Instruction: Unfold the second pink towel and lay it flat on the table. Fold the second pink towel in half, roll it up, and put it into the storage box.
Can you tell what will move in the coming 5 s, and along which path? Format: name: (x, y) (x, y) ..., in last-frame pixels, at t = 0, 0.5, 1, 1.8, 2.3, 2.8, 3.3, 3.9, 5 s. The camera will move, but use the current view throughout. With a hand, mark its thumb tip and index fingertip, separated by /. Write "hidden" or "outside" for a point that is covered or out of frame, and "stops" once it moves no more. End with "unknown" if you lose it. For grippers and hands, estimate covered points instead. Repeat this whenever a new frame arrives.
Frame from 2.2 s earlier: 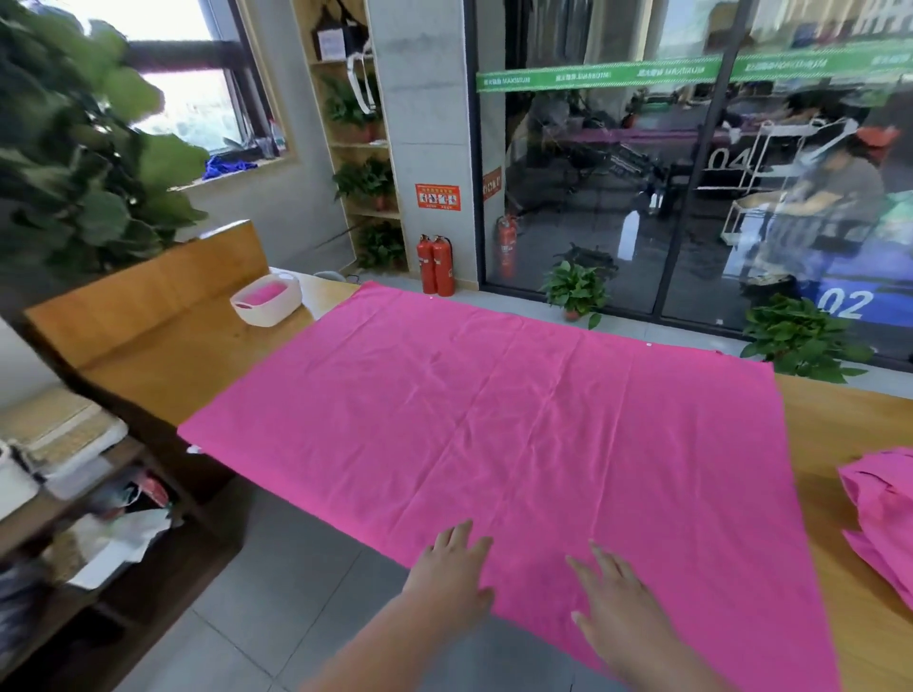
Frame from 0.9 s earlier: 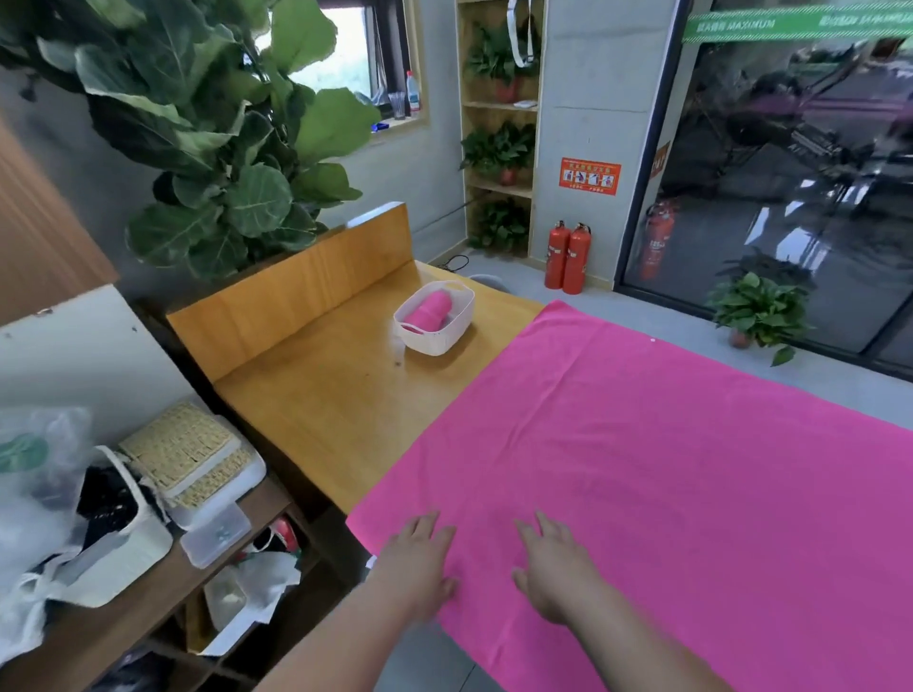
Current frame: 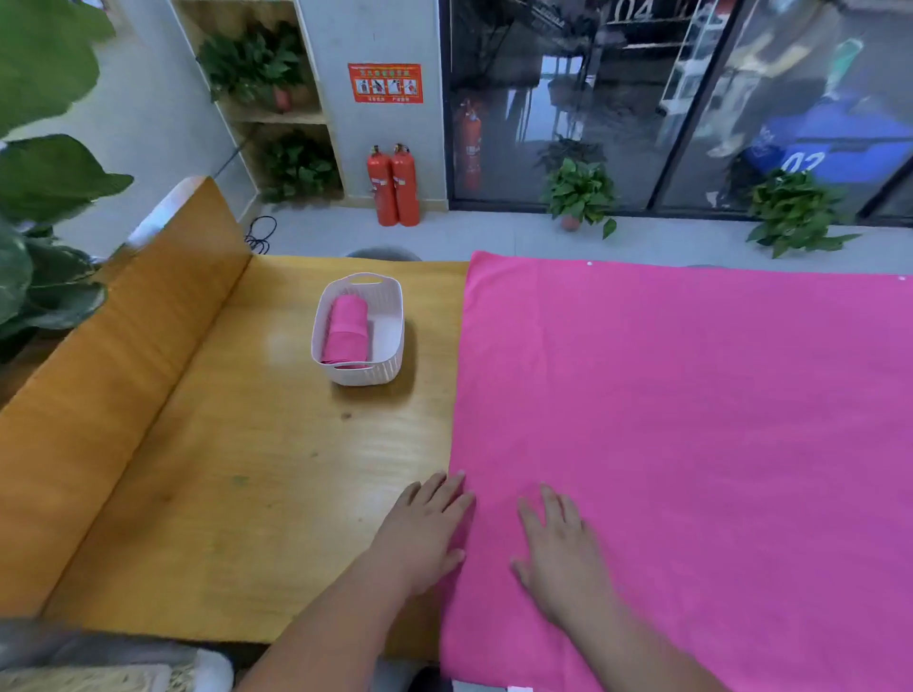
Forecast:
large pink towel: (749, 457) (749, 457) (749, 457) (749, 457) (749, 457) (735, 467) (718, 463) (778, 462) (872, 508)
left hand: (463, 547)/(472, 485) (439, 563)/(440, 497) (451, 475)/(449, 429) (460, 392)/(457, 358) (458, 404)/(459, 364) (471, 385)/(468, 368) (437, 385)/(444, 361) (514, 344)/(503, 328) outside
right hand: (510, 553)/(522, 491) (471, 616)/(475, 539) (484, 538)/(499, 479) (428, 481)/(462, 445) (458, 487)/(465, 445) (469, 493)/(462, 464) (447, 476)/(438, 456) (560, 446)/(547, 432) outside

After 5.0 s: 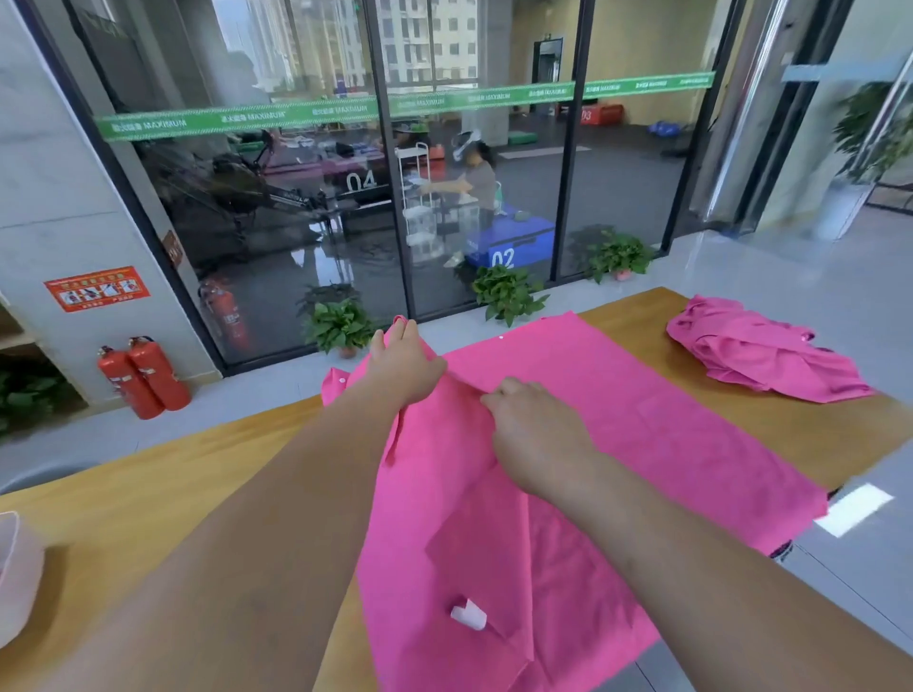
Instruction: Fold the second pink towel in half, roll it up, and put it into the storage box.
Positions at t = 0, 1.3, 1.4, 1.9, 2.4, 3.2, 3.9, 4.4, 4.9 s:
large pink towel: (549, 507) (565, 465) (565, 463) (494, 481) (512, 494) (522, 491) (530, 481) (523, 473) (530, 458)
left hand: (438, 357)/(407, 319) (636, 315)/(607, 291) (645, 319)/(615, 296) (677, 358)/(655, 337) (694, 409)/(677, 382) (703, 472)/(676, 441) (720, 483)/(691, 456) (867, 514)/(855, 474) (774, 540)/(775, 519)
right hand: (513, 425)/(489, 409) (714, 353)/(687, 345) (720, 356)/(691, 347) (726, 400)/(702, 389) (740, 414)/(714, 394) (780, 480)/(749, 450) (802, 483)/(769, 463) (833, 472)/(826, 475) (847, 473)/(835, 470)

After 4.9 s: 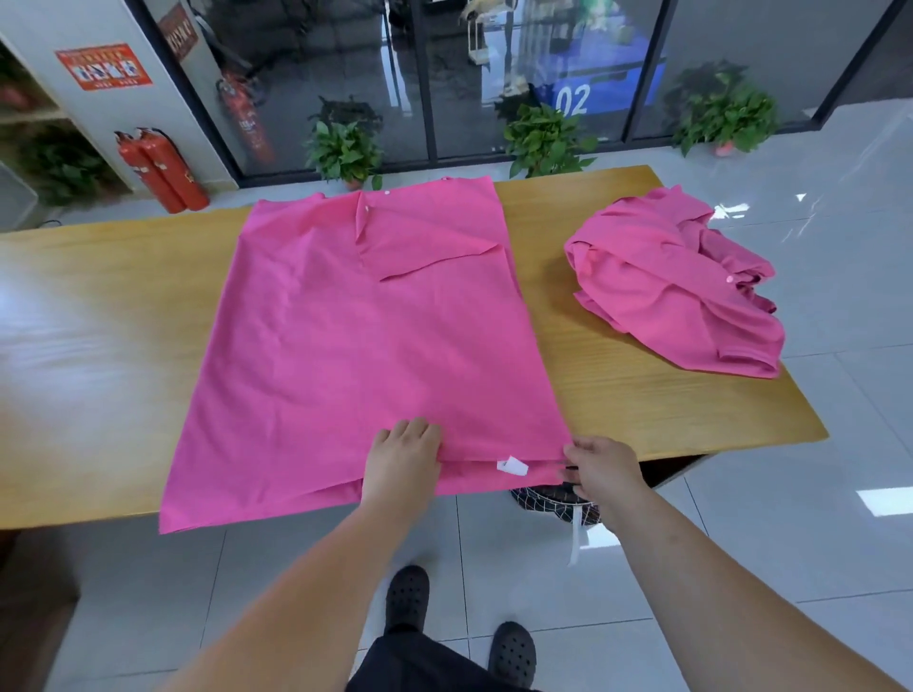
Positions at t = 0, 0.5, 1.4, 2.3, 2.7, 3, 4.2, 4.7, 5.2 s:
large pink towel: (374, 331) (377, 332) (382, 337) (376, 342) (355, 345) (378, 354) (372, 358) (358, 363) (340, 371)
left hand: (419, 480)/(430, 463) (412, 517)/(422, 497) (373, 492)/(364, 519) (320, 487)/(323, 494) (320, 485)/(319, 491) (340, 512)/(340, 518) (352, 540)/(362, 546) (210, 541)/(207, 565) (168, 542)/(176, 558)
right hand: (568, 447)/(563, 440) (573, 472)/(568, 472) (560, 473)/(560, 471) (567, 454)/(565, 455) (511, 378)/(506, 380) (556, 475)/(548, 475) (403, 518)/(404, 515) (382, 529)/(384, 532) (379, 532)/(385, 534)

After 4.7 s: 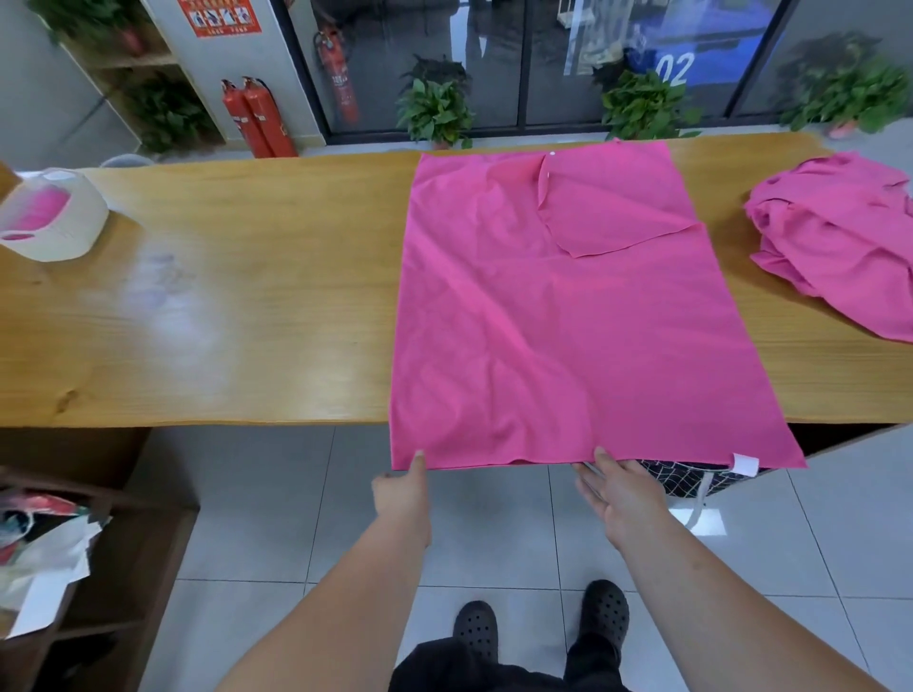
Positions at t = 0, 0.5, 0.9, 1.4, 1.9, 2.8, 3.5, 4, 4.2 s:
large pink towel: (568, 297) (554, 302) (546, 294) (529, 329) (530, 317) (498, 360) (513, 349) (523, 330) (523, 344)
left hand: (418, 449)/(402, 473) (379, 445)/(389, 460) (368, 396)/(377, 413) (345, 480)/(336, 464) (425, 419)/(413, 382) (418, 391)/(402, 365) (504, 339)/(498, 308) (507, 280)/(505, 260) (503, 262)/(497, 238)
right hand: (592, 453)/(593, 456) (588, 456)/(590, 459) (590, 434)/(590, 436) (591, 504)/(599, 506) (569, 429)/(588, 395) (563, 407)/(574, 388) (573, 379)/(561, 358) (570, 304)/(571, 303) (666, 221)/(660, 228)

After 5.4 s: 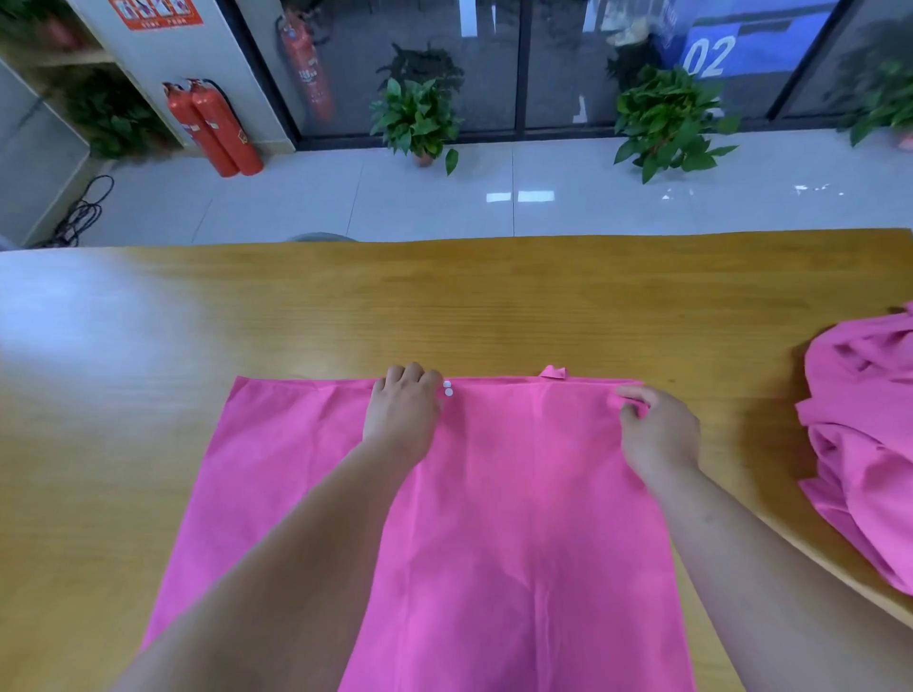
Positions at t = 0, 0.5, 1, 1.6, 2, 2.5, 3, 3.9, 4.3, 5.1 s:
large pink towel: (442, 571) (438, 551) (436, 544) (432, 548) (434, 570) (416, 583) (430, 560) (438, 570) (438, 570) (426, 562)
left hand: (436, 396)/(437, 380) (431, 384)/(426, 378) (446, 379)/(444, 364) (436, 369)/(439, 369) (415, 366)/(418, 369) (394, 368)/(402, 367) (419, 389)/(416, 369) (387, 454)/(370, 409) (287, 439)/(289, 393) (243, 380)/(248, 379)
right hand: (633, 407)/(618, 393) (635, 407)/(620, 395) (628, 397)/(635, 383) (610, 374)/(624, 371) (567, 403)/(580, 397) (551, 395)/(562, 384) (618, 390)/(642, 366) (508, 436)/(533, 391) (387, 435)/(416, 388) (388, 431)/(414, 384)

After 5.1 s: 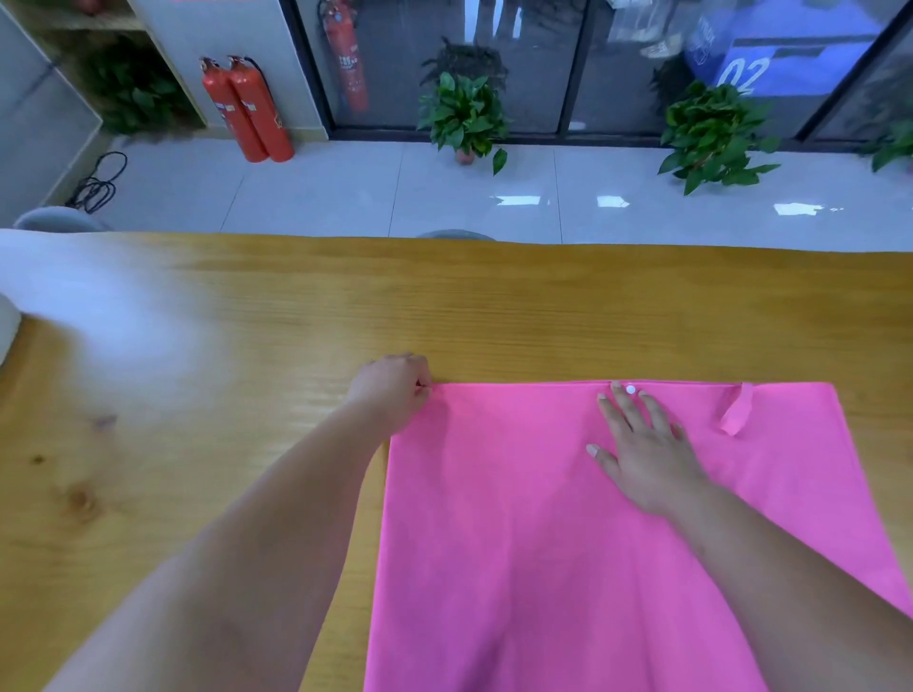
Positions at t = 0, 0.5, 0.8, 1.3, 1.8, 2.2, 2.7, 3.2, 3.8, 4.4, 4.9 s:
large pink towel: (621, 578) (626, 579) (637, 588) (616, 582) (610, 580) (627, 580) (624, 565) (623, 544) (618, 511) (612, 475) (613, 505)
left hand: (421, 384)/(424, 384) (468, 364)/(458, 354) (488, 369)/(481, 356) (406, 390)/(418, 370) (485, 449)/(453, 402) (495, 446)/(465, 397) (529, 474)/(507, 420) (553, 474)/(531, 420) (540, 474)/(514, 419) (516, 465)/(495, 413) (523, 513)/(507, 455)
right hand: (590, 443)/(605, 393) (645, 430)/(622, 394) (654, 434)/(645, 382) (620, 450)/(634, 391) (706, 467)/(726, 430) (701, 460)/(722, 419) (675, 484)/(691, 439) (633, 478)/(641, 430) (645, 479)/(659, 429) (666, 465)/(684, 420) (634, 526)/(649, 473)

